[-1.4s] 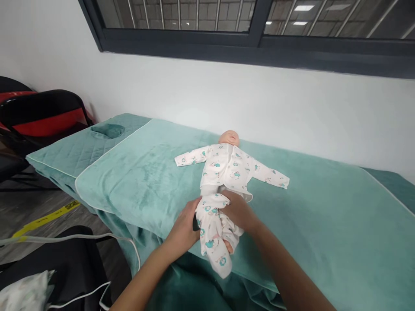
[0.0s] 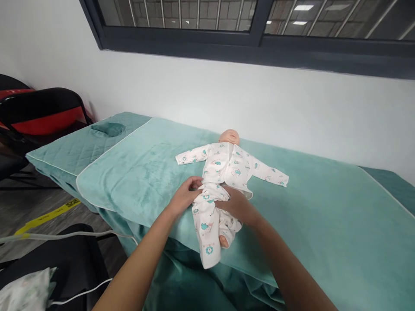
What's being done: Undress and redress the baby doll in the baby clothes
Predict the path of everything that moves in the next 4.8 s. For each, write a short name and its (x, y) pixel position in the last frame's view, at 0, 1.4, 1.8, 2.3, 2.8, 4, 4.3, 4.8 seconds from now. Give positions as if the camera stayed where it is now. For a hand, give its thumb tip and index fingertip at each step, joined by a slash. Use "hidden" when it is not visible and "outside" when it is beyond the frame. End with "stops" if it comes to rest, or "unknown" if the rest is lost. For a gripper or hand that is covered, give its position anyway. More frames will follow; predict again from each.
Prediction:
white printed baby pants: (213, 216) (215, 216) (215, 219) (218, 220) (216, 200) (223, 191) stops
white printed baby shirt: (228, 165) (235, 170) (231, 164) stops
left hand: (205, 190)/(205, 182) (201, 195)/(203, 192) (202, 197)/(206, 195) (202, 205)/(202, 205) (206, 166)/(202, 167) (214, 151)/(213, 153) (213, 154)/(212, 156) (208, 169)/(209, 166)
right hand: (214, 202)/(214, 196) (281, 189)/(282, 194) (234, 205)/(234, 204) (238, 195)/(242, 196) (243, 174)/(240, 167) (234, 152)/(235, 151) (238, 155)/(241, 157) (243, 172)/(242, 171)

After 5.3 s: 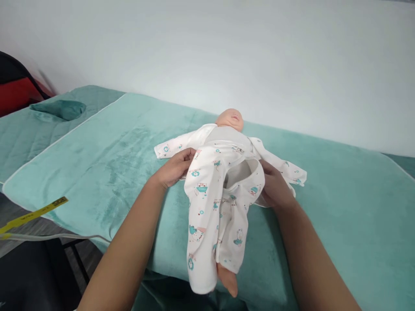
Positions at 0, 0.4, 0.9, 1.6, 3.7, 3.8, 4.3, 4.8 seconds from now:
white printed baby pants: (220, 204) (226, 211) (229, 207) (225, 203) (220, 203) (220, 201) (220, 198) (219, 197)
left hand: (202, 164)/(199, 160) (205, 159)/(201, 156) (201, 164)/(203, 156) (206, 159)/(202, 156) (198, 154)/(203, 157) (198, 154)/(203, 157) (199, 156)/(198, 157) (192, 150)/(191, 150)

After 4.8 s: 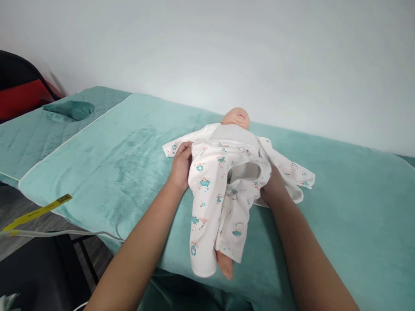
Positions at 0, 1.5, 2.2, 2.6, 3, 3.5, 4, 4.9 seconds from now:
baby doll: (230, 155) (231, 154) (231, 160) (231, 160) (234, 158) (233, 159) (236, 159) (237, 159)
white printed baby pants: (224, 197) (228, 193) (226, 190) (228, 189) (233, 192) (232, 195) (237, 199) (238, 199)
left hand: (198, 149)/(197, 150) (207, 129)/(207, 132) (202, 149)/(209, 142) (206, 156)/(209, 149) (211, 161)/(214, 155) (209, 159)/(208, 156) (214, 159)/(213, 157) (220, 167)/(222, 157)
right hand: (246, 166)/(246, 164) (253, 136)/(254, 143) (260, 166)/(260, 158) (254, 163)/(249, 160) (252, 166)/(245, 161) (249, 168)/(245, 160) (252, 163)/(247, 160) (251, 168)/(248, 161)

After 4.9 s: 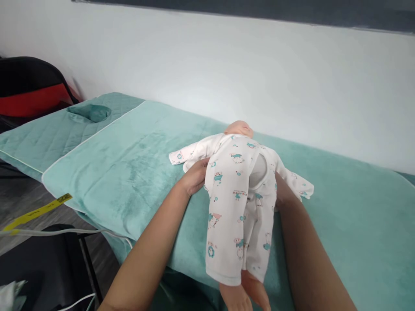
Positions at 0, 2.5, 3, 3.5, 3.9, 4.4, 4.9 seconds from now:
baby doll: (241, 166) (233, 168) (232, 166) (234, 165) (238, 165) (234, 165) (231, 170)
white printed baby pants: (241, 203) (229, 203) (227, 201) (231, 198) (236, 198) (230, 191) (224, 196)
right hand: (254, 175)/(250, 168) (246, 177)/(243, 166) (250, 170)/(246, 163) (246, 174)/(245, 173) (247, 175)/(245, 166) (260, 172)/(258, 165) (216, 267)/(210, 254)

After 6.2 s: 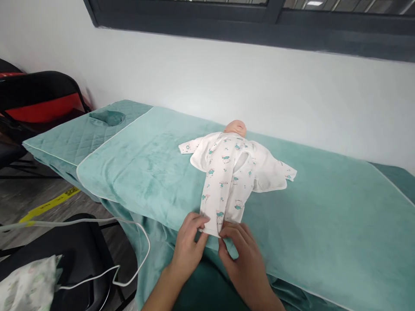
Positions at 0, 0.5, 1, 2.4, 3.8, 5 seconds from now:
white printed baby pants: (228, 183) (228, 180) (228, 187) (224, 189) (226, 195) (226, 195)
left hand: (206, 229)/(210, 222) (226, 229)/(233, 216) (230, 239)/(238, 240) (197, 187)/(198, 193) (193, 173)/(197, 170) (193, 169)/(197, 164)
right hand: (226, 238)/(221, 238) (235, 227)/(232, 224) (249, 255)/(244, 255) (224, 134)/(225, 133) (249, 197)/(243, 197) (232, 185)/(227, 178)

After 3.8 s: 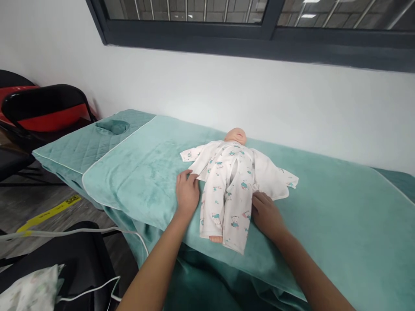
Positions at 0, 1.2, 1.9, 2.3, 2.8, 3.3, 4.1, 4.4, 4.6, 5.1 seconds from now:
left hand: (195, 180)/(199, 177) (195, 176)/(199, 171) (224, 189)/(232, 193) (218, 148)/(221, 146) (236, 134)/(238, 135) (236, 132)/(236, 135) (238, 137)/(237, 139) stops
right hand: (251, 204)/(245, 204) (233, 192)/(229, 186) (245, 195)/(245, 200) (240, 147)/(245, 151) (245, 143)/(245, 149) (240, 137)/(239, 141) (241, 138)/(240, 139) (238, 139)/(237, 138) (236, 140)/(233, 140) (234, 143)/(229, 145)

